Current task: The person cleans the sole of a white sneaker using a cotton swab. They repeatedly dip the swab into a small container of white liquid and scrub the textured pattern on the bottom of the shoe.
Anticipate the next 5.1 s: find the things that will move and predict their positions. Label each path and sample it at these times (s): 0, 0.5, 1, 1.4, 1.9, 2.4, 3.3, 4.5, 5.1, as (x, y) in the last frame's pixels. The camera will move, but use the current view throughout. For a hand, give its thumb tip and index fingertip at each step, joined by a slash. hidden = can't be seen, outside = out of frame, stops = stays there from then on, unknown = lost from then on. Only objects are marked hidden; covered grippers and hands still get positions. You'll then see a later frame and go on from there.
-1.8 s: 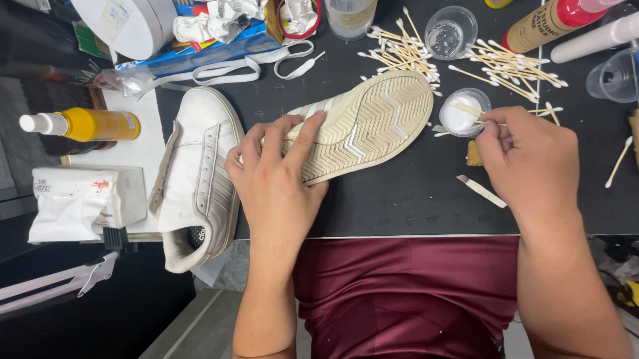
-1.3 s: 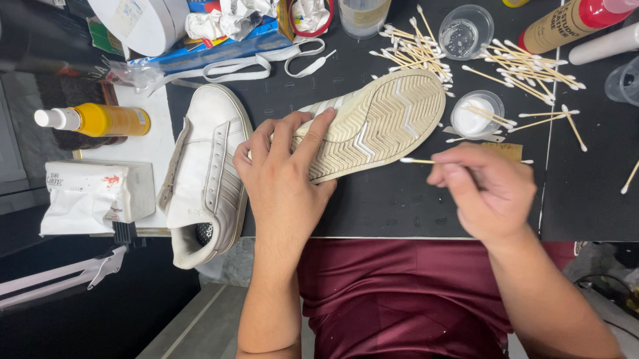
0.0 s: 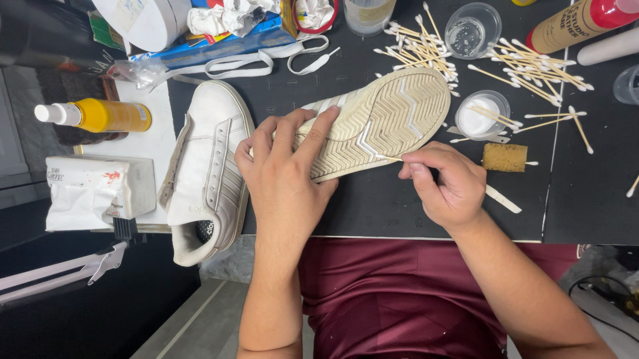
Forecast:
white sneaker with beige zigzag sole: (357, 128) (359, 128) (359, 128) (357, 130) (357, 138) (347, 149) (352, 137) (346, 138) (344, 138)
wooden cotton swab: (401, 160) (401, 163) (401, 163) (419, 158) (463, 148) (547, 151) (504, 121) (398, 116) (396, 116)
left hand: (332, 182)/(333, 111) (333, 182)/(333, 111) (333, 182)/(333, 111) (333, 181)/(331, 113) (331, 184)/(336, 117) (342, 194)/(331, 115) (338, 185)/(334, 104) stops
right hand: (412, 160)/(409, 155) (409, 164)/(407, 159) (409, 164)/(407, 158) (432, 162)/(430, 155) (460, 157)/(466, 142) (554, 162)/(559, 156) (502, 139)/(506, 125) (413, 114)/(405, 108) (412, 115)/(402, 108)

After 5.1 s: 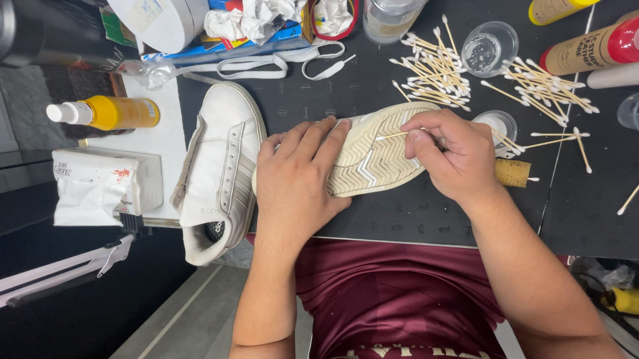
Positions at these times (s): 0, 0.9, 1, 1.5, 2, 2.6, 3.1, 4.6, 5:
wooden cotton swab: (401, 134) (405, 139) (422, 143) (507, 148) (508, 152) (410, 140) (408, 141) (526, 158) (509, 147)
right hand: (416, 134)/(408, 127) (420, 137)/(413, 131) (439, 139)/(433, 132) (515, 154)/(519, 148) (513, 156)/(516, 153) (421, 139)/(418, 133) (418, 139)/(414, 133) (536, 162)/(536, 152) (510, 159)/(515, 148)

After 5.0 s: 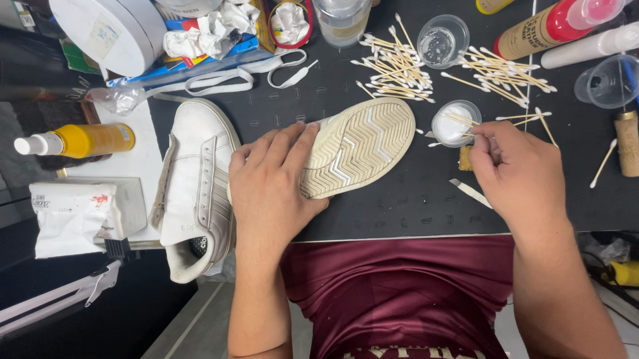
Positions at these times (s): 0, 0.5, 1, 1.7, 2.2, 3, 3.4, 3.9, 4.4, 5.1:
wooden cotton swab: (473, 133) (406, 155) (376, 150) (373, 154) (373, 158) (474, 138) (477, 140) (383, 156) (378, 158) (378, 161)
right hand: (475, 144)/(479, 133) (423, 160)/(416, 149) (389, 153)/(383, 147) (386, 156)/(379, 150) (385, 160)/(378, 154) (472, 143)/(476, 138) (473, 141)/(476, 134) (392, 157)/(384, 151) (385, 158)/(379, 151) (384, 160)/(378, 153)

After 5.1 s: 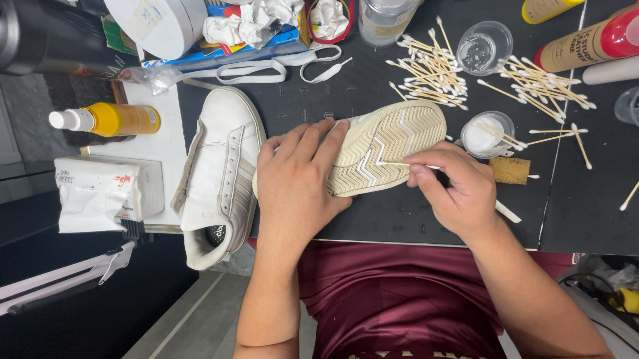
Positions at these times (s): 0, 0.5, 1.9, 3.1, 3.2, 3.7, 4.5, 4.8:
wooden cotton swab: (407, 165) (406, 165) (504, 149) (409, 165) (409, 165) (412, 168) (415, 171) (416, 172)
right hand: (414, 165)/(409, 157) (413, 165)/(408, 158) (507, 153)/(510, 151) (417, 167)/(412, 159) (416, 167)/(412, 160) (416, 169)/(413, 163) (419, 171)/(417, 165) (420, 172)/(419, 167)

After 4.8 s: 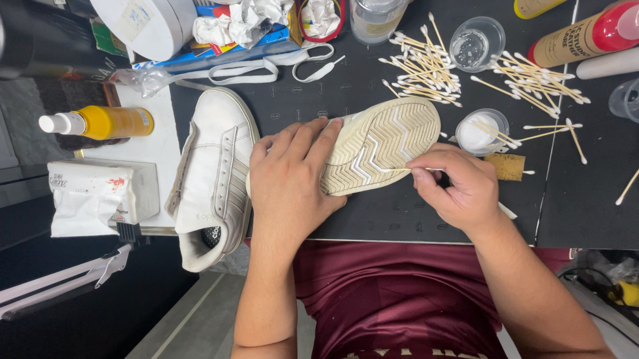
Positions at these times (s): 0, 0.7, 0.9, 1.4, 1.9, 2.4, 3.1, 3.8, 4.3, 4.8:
wooden cotton swab: (410, 169) (459, 163) (517, 148) (500, 140) (424, 180) (409, 177) (406, 182) (428, 174) (495, 143) (514, 148)
left hand: (338, 193)/(336, 119) (338, 195)/(335, 121) (340, 192)/(337, 119) (340, 192)/(338, 118) (341, 192)/(336, 118) (341, 192)/(335, 119) (339, 190)/(335, 120) (339, 192)/(335, 119) (355, 203)/(344, 115) (351, 200)/(338, 129)
right hand: (414, 169)/(413, 163) (461, 160)/(466, 154) (515, 150)/(521, 142) (501, 145)/(507, 144) (438, 182)/(436, 171) (415, 181)/(415, 169) (408, 186)/(410, 176) (435, 175)/(437, 166) (493, 147)/(498, 142) (513, 146)/(517, 140)

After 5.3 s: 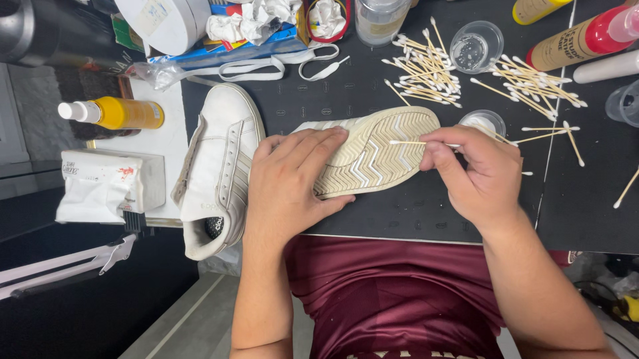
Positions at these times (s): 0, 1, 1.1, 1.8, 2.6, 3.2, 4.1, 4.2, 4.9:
wooden cotton swab: (423, 144) (401, 137) (401, 138) (400, 136) (402, 139) (502, 148) (482, 146) (461, 149) (405, 143)
right hand: (432, 143)/(427, 136) (406, 140)/(405, 131) (406, 140)/(404, 131) (404, 139)/(403, 130) (407, 141)/(406, 133) (501, 151)/(508, 144) (489, 147)/(484, 142) (472, 151)/(466, 145) (411, 144)/(407, 138)

